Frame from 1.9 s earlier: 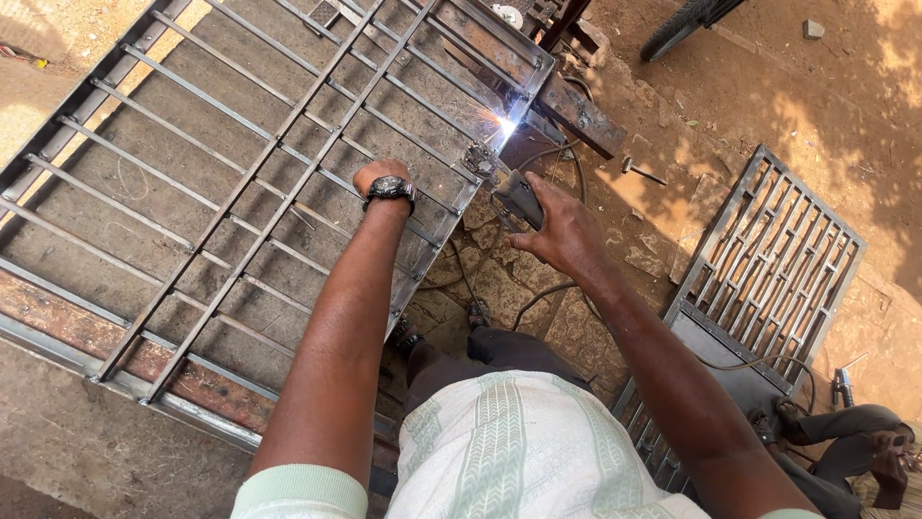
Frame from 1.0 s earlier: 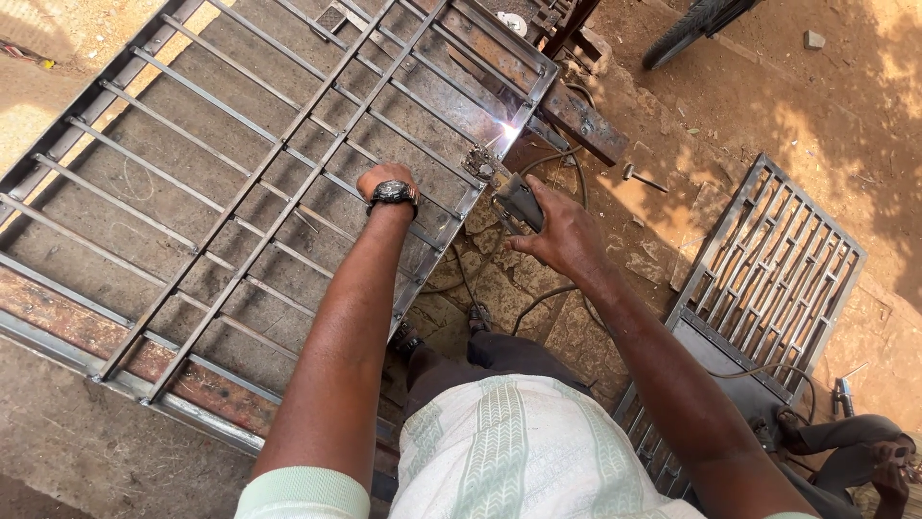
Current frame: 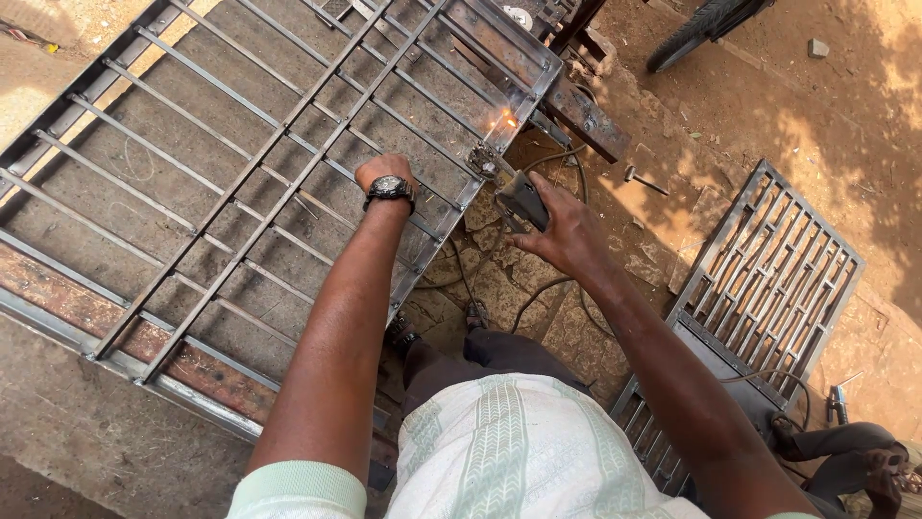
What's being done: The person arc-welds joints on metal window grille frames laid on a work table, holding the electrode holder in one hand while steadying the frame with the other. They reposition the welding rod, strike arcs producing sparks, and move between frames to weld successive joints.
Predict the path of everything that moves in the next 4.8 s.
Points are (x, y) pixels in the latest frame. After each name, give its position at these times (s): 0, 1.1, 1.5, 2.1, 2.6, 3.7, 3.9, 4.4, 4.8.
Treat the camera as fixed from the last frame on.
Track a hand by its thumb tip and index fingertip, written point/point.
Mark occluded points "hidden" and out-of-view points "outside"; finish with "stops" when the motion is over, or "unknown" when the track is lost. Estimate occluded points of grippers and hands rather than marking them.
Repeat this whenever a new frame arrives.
welding electrode holder with rod: (510, 186) (503, 209) (499, 207) stops
right hand: (511, 249)/(536, 173) (513, 270)/(530, 194) (510, 269)/(528, 194) (509, 267)/(527, 192) stops

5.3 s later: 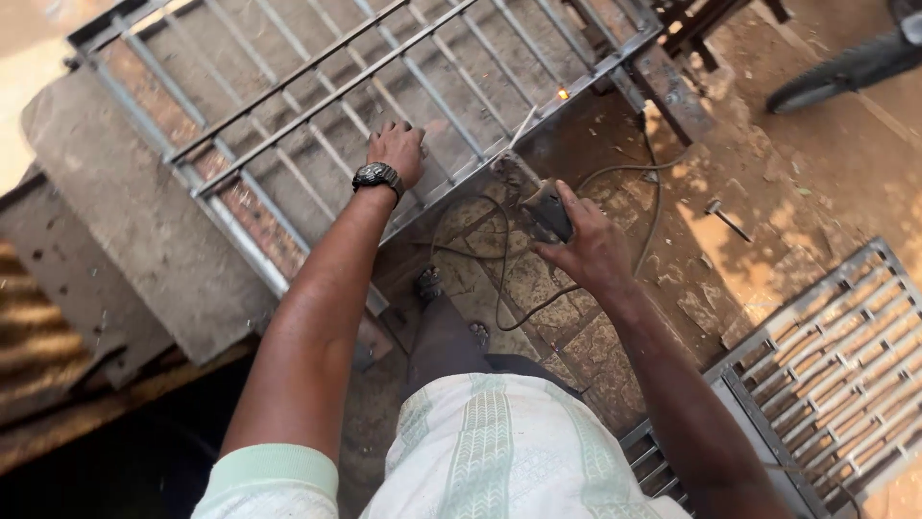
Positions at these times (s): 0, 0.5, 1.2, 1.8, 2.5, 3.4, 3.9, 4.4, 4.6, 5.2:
welding electrode holder with rod: (534, 198) (539, 199) (509, 227) (492, 231) (496, 213) (494, 214) (491, 215) (486, 217) stops
left hand: (424, 157)/(419, 145) (321, 249)/(311, 234) (384, 239)/(384, 202) (387, 249)/(384, 216) (391, 244)/(383, 224) (392, 248)/(393, 219) stops
right hand: (536, 258)/(557, 183) (526, 251)/(555, 187) (480, 271)/(532, 226) (456, 271)/(517, 236) (465, 256)/(519, 221) (458, 253)/(517, 221) (459, 257)/(516, 222) (455, 259)/(509, 220) stops

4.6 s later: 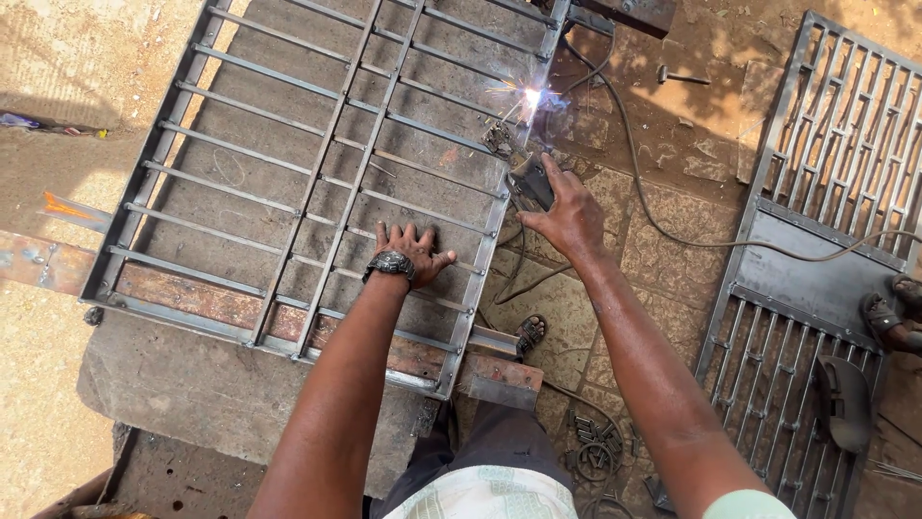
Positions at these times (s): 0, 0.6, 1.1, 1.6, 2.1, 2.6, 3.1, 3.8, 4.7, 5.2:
welding electrode holder with rod: (520, 166) (516, 164) (518, 182) (518, 204) (520, 200) (517, 199) stops
right hand: (517, 221)/(543, 155) (515, 219)/(542, 153) (518, 235)/(546, 172) (518, 261)/(548, 193) (518, 255)/(549, 190) (514, 256)/(543, 189) stops

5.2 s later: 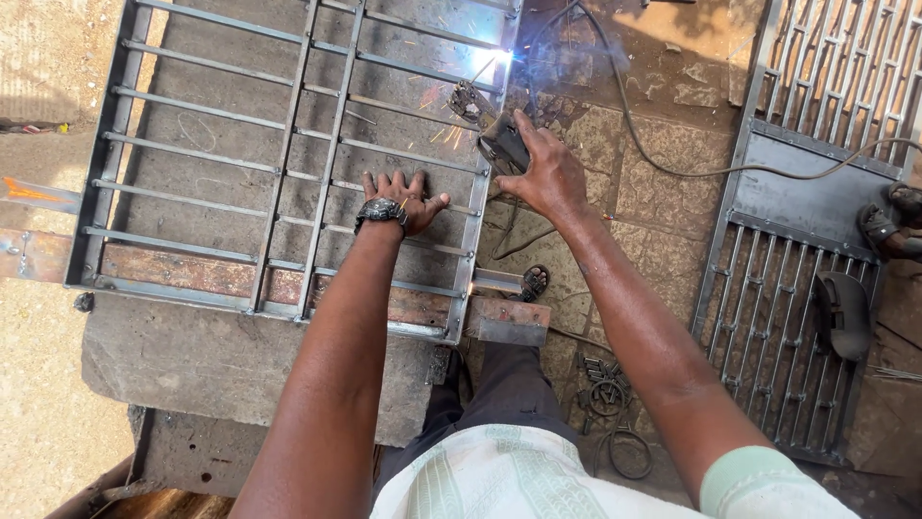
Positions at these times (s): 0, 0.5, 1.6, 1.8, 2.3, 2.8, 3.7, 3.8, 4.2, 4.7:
welding electrode holder with rod: (491, 128) (491, 146) (498, 165) (497, 164) (494, 166) (491, 167) (491, 166) (491, 166) (489, 165) (486, 197)
right hand: (497, 188)/(520, 113) (495, 206)/(521, 129) (500, 227)/(526, 151) (499, 227)/(526, 151) (497, 228)/(521, 150) (496, 228)/(519, 151) (496, 227)/(519, 150) (496, 227)/(519, 150) (497, 225)/(519, 149) (495, 256)/(512, 180)

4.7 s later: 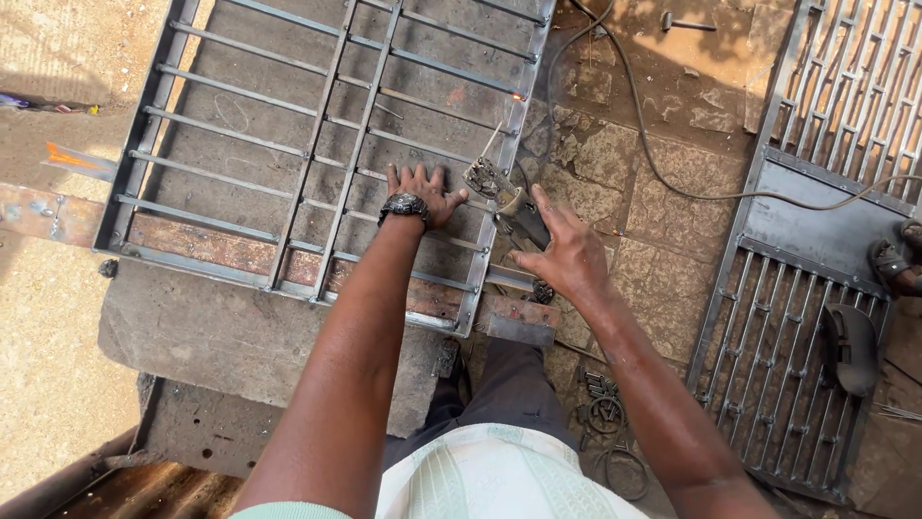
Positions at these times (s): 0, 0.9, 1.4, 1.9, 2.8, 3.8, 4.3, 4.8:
welding electrode holder with rod: (509, 202) (518, 185) (516, 178) (517, 173) stops
left hand: (467, 191)/(439, 166) (447, 240)/(426, 206) (457, 225)/(430, 208) (460, 221)/(431, 201) (459, 224)/(431, 196) (462, 226)/(434, 199) stops
right hand: (512, 261)/(537, 187) (518, 246)/(545, 172) (517, 235)/(542, 161) (518, 231)/(543, 159) stops

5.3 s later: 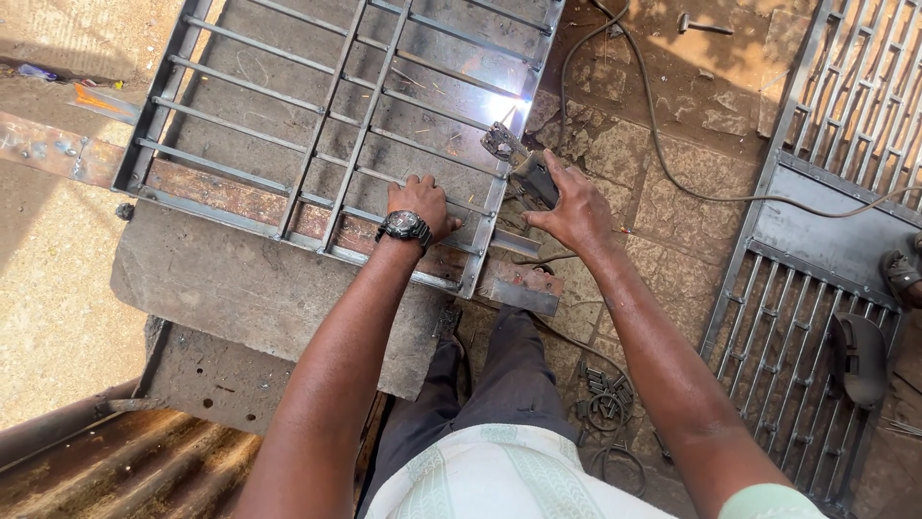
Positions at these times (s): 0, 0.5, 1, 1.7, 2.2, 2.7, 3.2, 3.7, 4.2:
welding electrode holder with rod: (521, 164) (519, 193) (512, 211) (511, 211) (510, 208) (506, 208) (505, 209) (505, 233) (505, 259)
left hand: (460, 226)/(435, 200) (457, 224)/(434, 201) (457, 221)/(435, 199) (458, 225)/(436, 201) (458, 225)/(436, 201) (459, 227)/(433, 202) (457, 228)/(432, 203) (456, 227)/(434, 204) (439, 215)/(434, 204)
right hand: (522, 223)/(546, 153) (523, 244)/(549, 176) (517, 270)/(538, 197) (514, 269)/(535, 195) (516, 265)/(535, 195) (513, 265)/(532, 194) (513, 266)/(531, 193) (512, 289)/(533, 212) (508, 312)/(528, 242)

